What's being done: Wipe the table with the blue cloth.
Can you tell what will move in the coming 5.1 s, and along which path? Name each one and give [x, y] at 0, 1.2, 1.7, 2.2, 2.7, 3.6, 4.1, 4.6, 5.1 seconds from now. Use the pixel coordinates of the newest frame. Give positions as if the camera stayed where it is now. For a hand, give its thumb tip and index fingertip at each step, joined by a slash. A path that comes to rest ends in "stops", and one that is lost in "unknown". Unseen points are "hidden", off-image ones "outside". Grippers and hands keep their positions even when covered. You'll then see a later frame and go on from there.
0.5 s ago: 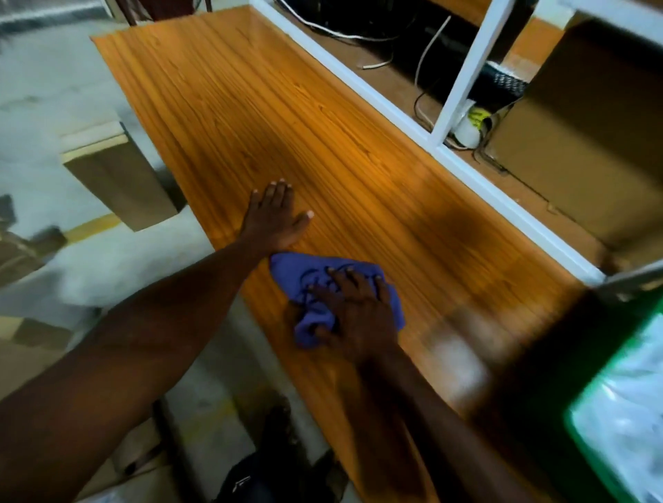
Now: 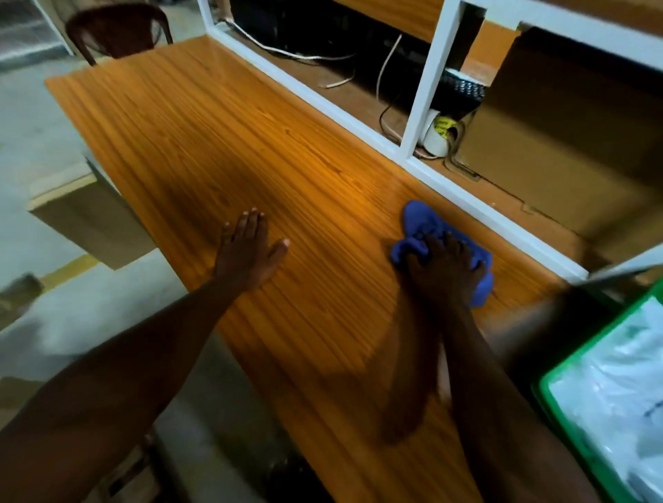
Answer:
blue cloth: [443, 249] [379, 498] [427, 500] outside outside outside outside [330, 434] [256, 332]
left hand: [284, 244]/[258, 219] [336, 306]/[305, 272] [340, 321]/[310, 289] [366, 351]/[333, 307] [472, 491]/[425, 423] [456, 471]/[415, 408] [365, 383]/[336, 333] [304, 318]/[281, 276] [234, 245]/[213, 215]
right hand: [410, 255]/[427, 238] outside/[351, 498] outside/[399, 496] outside outside outside outside [304, 489]/[307, 427] [230, 382]/[238, 339]

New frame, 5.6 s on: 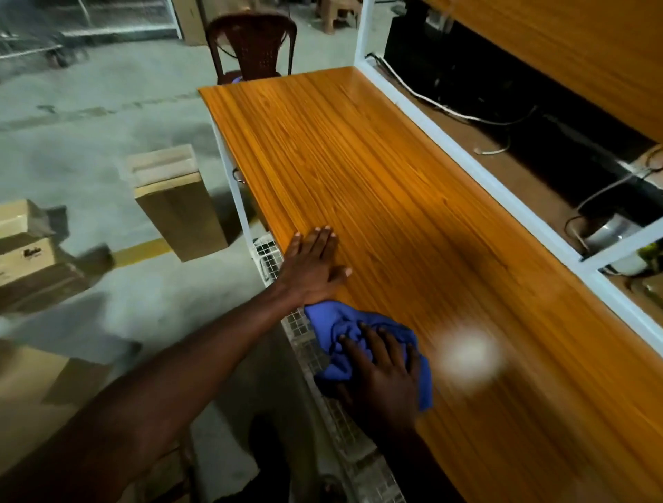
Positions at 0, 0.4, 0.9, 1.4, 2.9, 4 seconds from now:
blue cloth: [367, 351] [331, 283] [305, 216] [276, 171] [183, 95] [168, 161]
left hand: [350, 268]/[334, 233] [318, 223]/[307, 195] [290, 193]/[300, 181] [258, 157]/[270, 145] [147, 76]/[151, 74] [126, 130]/[128, 129]
right hand: [330, 387]/[344, 348] [296, 307]/[311, 280] [277, 221]/[302, 202] [250, 178]/[271, 159] [166, 99]/[176, 91] [154, 163]/[171, 179]

